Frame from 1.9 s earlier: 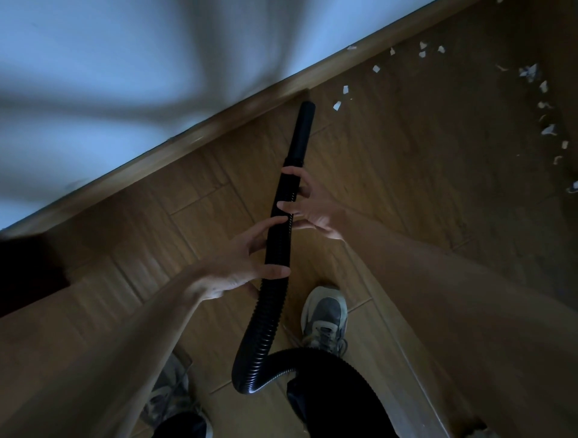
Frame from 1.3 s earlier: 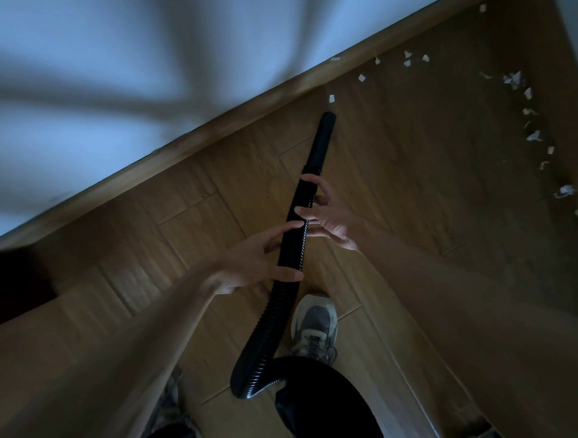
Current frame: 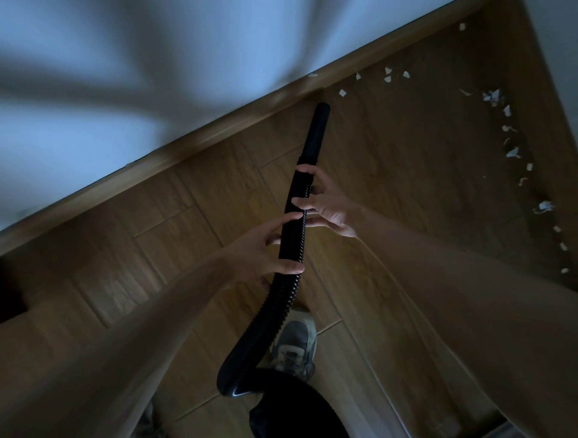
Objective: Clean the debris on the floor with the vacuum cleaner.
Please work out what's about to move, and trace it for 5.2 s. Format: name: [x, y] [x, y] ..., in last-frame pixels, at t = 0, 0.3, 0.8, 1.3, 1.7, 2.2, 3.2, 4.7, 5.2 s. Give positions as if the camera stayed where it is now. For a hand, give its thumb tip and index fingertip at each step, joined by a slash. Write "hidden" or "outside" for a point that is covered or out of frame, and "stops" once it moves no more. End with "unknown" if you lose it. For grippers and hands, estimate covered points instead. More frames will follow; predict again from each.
black ribbed vacuum hose: [288, 275] [306, 269] [310, 254] [317, 236] [341, 227] [352, 228] [369, 215] [405, 165] [397, 161]
left hand: [303, 271]/[305, 213] [324, 263]/[326, 203] [327, 247]/[335, 187] [334, 226]/[341, 172] [357, 216]/[362, 165] [372, 217]/[378, 169] [391, 200]/[397, 153] [423, 156]/[439, 116] [415, 156]/[435, 120]
right hand: [292, 206]/[294, 173] [311, 198]/[311, 162] [320, 180]/[319, 148] [325, 165]/[326, 135] [345, 159]/[344, 128] [362, 163]/[362, 133] [380, 147]/[379, 119] [420, 105]/[426, 79] [420, 110]/[430, 83]

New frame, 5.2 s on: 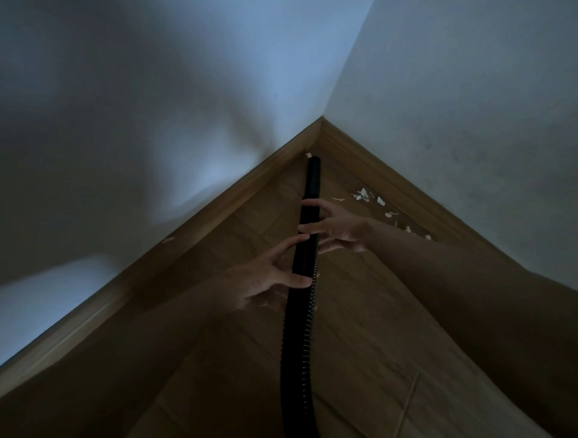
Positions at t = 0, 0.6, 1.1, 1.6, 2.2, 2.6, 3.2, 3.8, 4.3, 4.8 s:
black ribbed vacuum hose: [301, 294] [284, 311] [308, 284] [319, 279] [292, 321] [297, 323] [320, 325] [311, 323] [326, 317] [330, 323]
left hand: [310, 289]/[315, 241] [291, 308]/[311, 255] [316, 275]/[316, 224] [325, 271]/[324, 223] [305, 321]/[323, 263] [314, 327]/[335, 268] [348, 331]/[362, 272] [334, 323]/[349, 268] [350, 314]/[358, 261] [359, 324]/[368, 271]
right hand: [299, 233]/[299, 205] [297, 245]/[302, 210] [297, 218]/[297, 190] [308, 215]/[308, 190] [309, 251]/[312, 220] [317, 253]/[320, 223] [340, 256]/[343, 228] [331, 252]/[337, 224] [340, 248]/[347, 222] [351, 256]/[356, 231]

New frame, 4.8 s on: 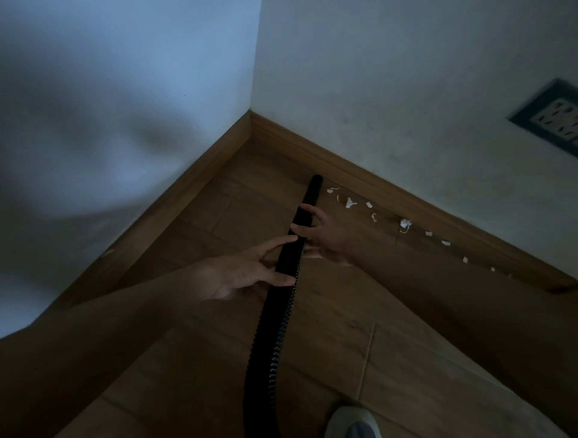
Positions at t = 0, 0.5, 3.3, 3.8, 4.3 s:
black ribbed vacuum hose: [279, 295] [283, 302] [291, 321] [304, 326] [310, 315]
right hand: [289, 232]/[295, 209] [300, 239]/[306, 216] [319, 265]/[329, 240] [341, 270]/[352, 248] [333, 253]/[343, 232]

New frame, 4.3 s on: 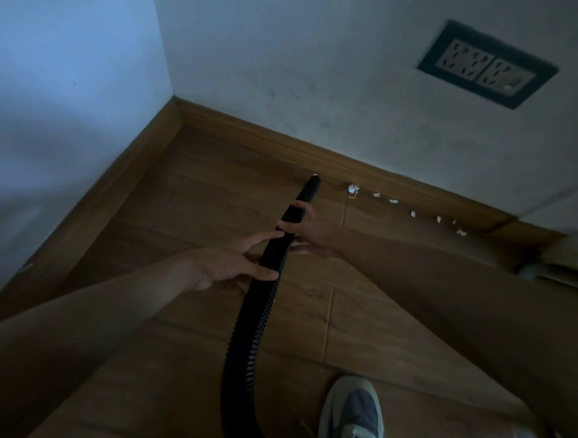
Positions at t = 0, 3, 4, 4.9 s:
black ribbed vacuum hose: [261, 291] [319, 293] [329, 285] [351, 288]
left hand: [283, 283]/[292, 240] [354, 290]/[360, 250] [359, 279]/[360, 244] [384, 286]/[394, 258]
right hand: [276, 227]/[287, 205] [344, 235]/[350, 216] [347, 232]/[354, 214] [377, 241]/[383, 222]

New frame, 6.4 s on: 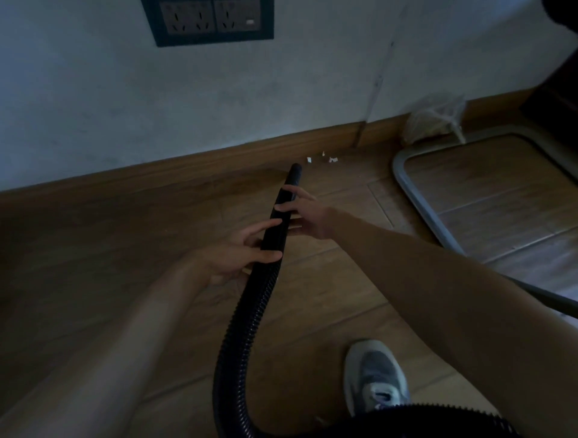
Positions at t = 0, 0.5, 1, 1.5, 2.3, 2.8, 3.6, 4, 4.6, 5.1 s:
black ribbed vacuum hose: [263, 276] [275, 264] [292, 251] [291, 240] [292, 268] [247, 292] [224, 318] [238, 321] [294, 329] [348, 387]
left hand: [282, 258]/[285, 222] [299, 246]/[304, 212] [330, 235]/[325, 205] [321, 223]/[325, 192] [322, 255]/[330, 221] [283, 279]/[278, 238] [246, 301]/[252, 255] [269, 309]/[284, 252] [367, 333]/[396, 263] [450, 364]/[483, 288]
right hand: [273, 210]/[276, 191] [290, 204]/[291, 183] [308, 197]/[310, 178] [308, 186]/[310, 167] [314, 209]/[318, 189] [265, 224]/[267, 201] [244, 241]/[251, 215] [280, 228]/[295, 195] [364, 232]/[388, 192] [420, 237]/[439, 200]

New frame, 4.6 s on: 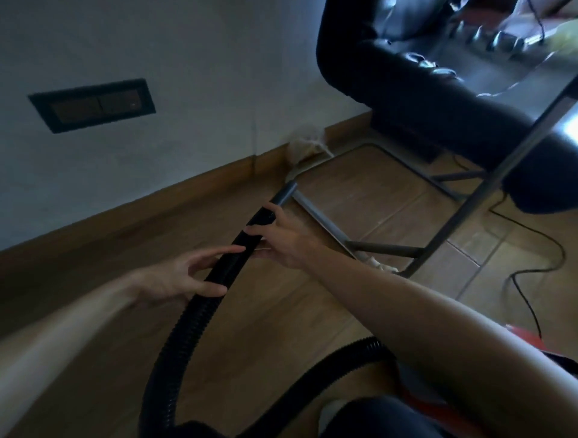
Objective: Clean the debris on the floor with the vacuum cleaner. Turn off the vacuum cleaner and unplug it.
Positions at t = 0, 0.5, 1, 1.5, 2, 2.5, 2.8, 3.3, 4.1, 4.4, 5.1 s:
black ribbed vacuum hose: [201, 310] [217, 315] outside hidden hidden outside outside outside outside outside outside
left hand: [236, 290]/[247, 246] [259, 282]/[281, 243] [285, 411]/[318, 299] outside outside outside outside outside outside outside outside
right hand: [242, 235]/[258, 205] [262, 227]/[282, 204] [275, 265]/[299, 222] [417, 363]/[414, 277] outside outside outside outside [563, 427]/[565, 377] outside outside

